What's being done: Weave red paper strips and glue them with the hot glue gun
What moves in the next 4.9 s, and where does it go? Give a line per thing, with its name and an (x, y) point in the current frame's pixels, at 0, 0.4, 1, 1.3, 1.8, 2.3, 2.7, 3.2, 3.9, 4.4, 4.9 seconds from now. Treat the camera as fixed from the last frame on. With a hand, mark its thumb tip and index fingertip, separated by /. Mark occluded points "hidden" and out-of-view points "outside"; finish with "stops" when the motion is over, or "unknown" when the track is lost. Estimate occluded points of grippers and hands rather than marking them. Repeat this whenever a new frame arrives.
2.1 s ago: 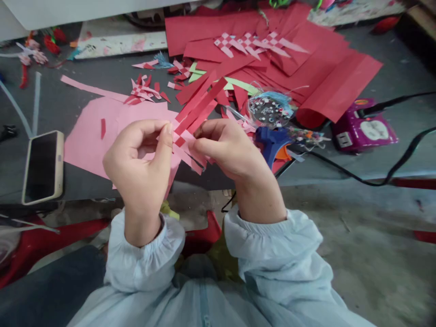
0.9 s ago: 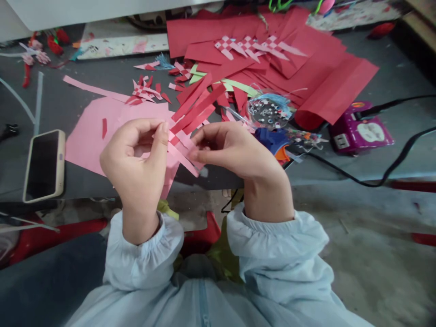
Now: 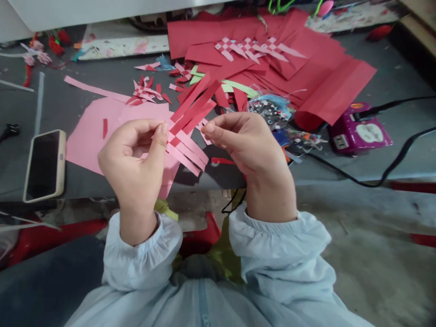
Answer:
red and pink woven paper piece with long loose strips: (178, 136) (181, 136) (181, 142) (182, 148) (185, 147) (182, 145) (178, 145) (177, 143) (180, 142) (174, 142) (171, 142)
left hand: (166, 125)/(169, 127) (170, 126)/(171, 127) (174, 135)/(173, 137) (186, 142)/(181, 142) (184, 141)/(182, 142) (175, 138)/(177, 139) (173, 136)/(174, 138) (169, 135)/(171, 137) (174, 137)/(178, 140) (164, 135)/(169, 138) (160, 134)/(162, 135)
right hand: (197, 128)/(205, 138) (187, 139)/(195, 142) (192, 130)/(191, 132) (184, 139)/(181, 138) (195, 128)/(191, 133) (189, 134)/(189, 141) (190, 128)/(192, 134) (200, 123)/(195, 127) (197, 122)/(195, 128) (242, 97)/(238, 107) (192, 134)/(198, 135)

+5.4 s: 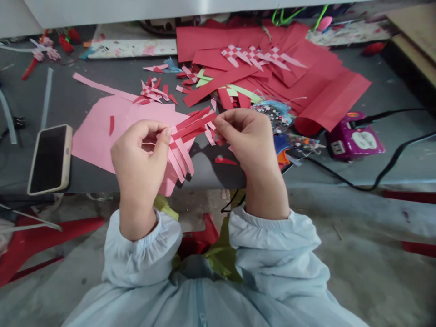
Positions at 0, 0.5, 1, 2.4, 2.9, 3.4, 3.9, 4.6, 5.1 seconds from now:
red and pink woven paper piece with long loose strips: (177, 140) (171, 137) (166, 131) (169, 124) (167, 134) (163, 140) (160, 142) (155, 125) (162, 124)
left hand: (168, 132)/(170, 132) (159, 128)/(162, 129) (155, 121)/(155, 122) (166, 125)/(148, 104) (161, 137)/(157, 107) (157, 137)/(158, 115) (155, 138)/(154, 115) (150, 139)/(130, 118) (157, 139)/(134, 114)
right hand: (208, 118)/(213, 129) (215, 121)/(222, 129) (195, 198)/(191, 197) (205, 127)/(208, 121) (208, 121)/(214, 96) (215, 114)/(213, 121) (259, 97)/(259, 101) (182, 217)/(194, 218) (166, 161)/(169, 150)

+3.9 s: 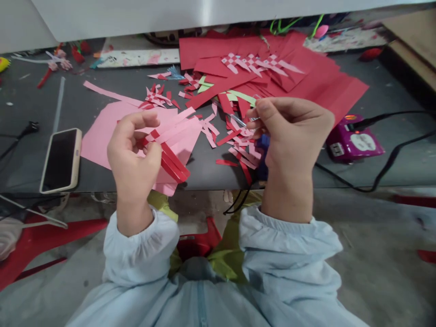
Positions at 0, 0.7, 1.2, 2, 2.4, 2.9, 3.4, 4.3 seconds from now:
red and pink woven paper piece with long loose strips: (163, 144) (156, 132) (162, 133) (175, 148) (178, 146) (185, 144) (169, 135) (145, 137)
left hand: (159, 140)/(158, 119) (154, 141)/(136, 122) (161, 141)/(140, 118) (175, 136)/(170, 140) (185, 141)/(173, 147) (187, 139)/(176, 148) (169, 129)/(163, 136) (150, 126)/(143, 137)
right hand: (256, 102)/(257, 106) (184, 215)/(196, 217) (169, 160)/(172, 151) (182, 139)/(196, 149) (182, 139)/(195, 149) (230, 114)/(227, 125) (322, 97)/(300, 114) (194, 185)/(210, 186)

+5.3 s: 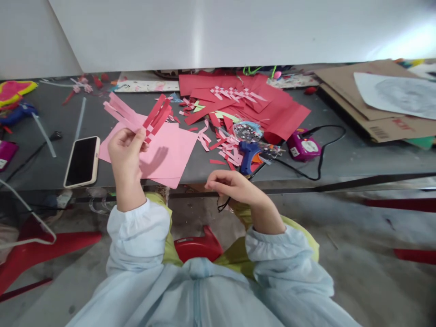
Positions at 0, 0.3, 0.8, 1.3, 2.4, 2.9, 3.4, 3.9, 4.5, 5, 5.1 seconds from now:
red and pink woven paper piece with long loose strips: (145, 129) (157, 124) (136, 114) (83, 115) (146, 161) stops
left hand: (147, 130)/(142, 137) (160, 127)/(156, 131) (136, 119)/(131, 129) (88, 126)/(87, 135) (133, 154)/(138, 152) (133, 156)/(137, 149) (133, 162)/(137, 153) (125, 157)/(132, 151) (92, 171)/(95, 160) (94, 158)/(77, 143) (101, 162)/(93, 153)
right hand: (208, 186)/(207, 191) (215, 184)/(213, 195) (212, 171)/(210, 151) (200, 177)/(198, 158) (167, 167)/(177, 180) (172, 166)/(185, 177) (177, 166)/(186, 178) (172, 175)/(184, 188) (164, 206)/(176, 217) (174, 227)/(181, 233) (173, 229)/(181, 234)

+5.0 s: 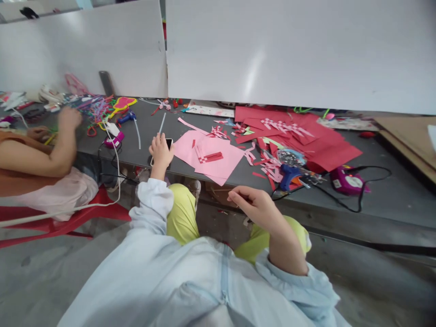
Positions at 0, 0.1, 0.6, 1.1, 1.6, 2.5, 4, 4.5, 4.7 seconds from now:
left hand: (172, 146)/(164, 136) (172, 151)/(168, 144) (166, 143)/(161, 123) (173, 141)/(169, 121) (184, 133)/(178, 115) (168, 136)/(162, 122) (172, 133)/(164, 118) (165, 131)/(157, 118) (166, 131)/(159, 116)
right hand: (230, 194)/(229, 204) (229, 195)/(229, 205) (223, 196)/(223, 206) (225, 191)/(225, 202) (221, 182)/(222, 193) (213, 167)/(216, 176) (214, 155)/(213, 162) stops

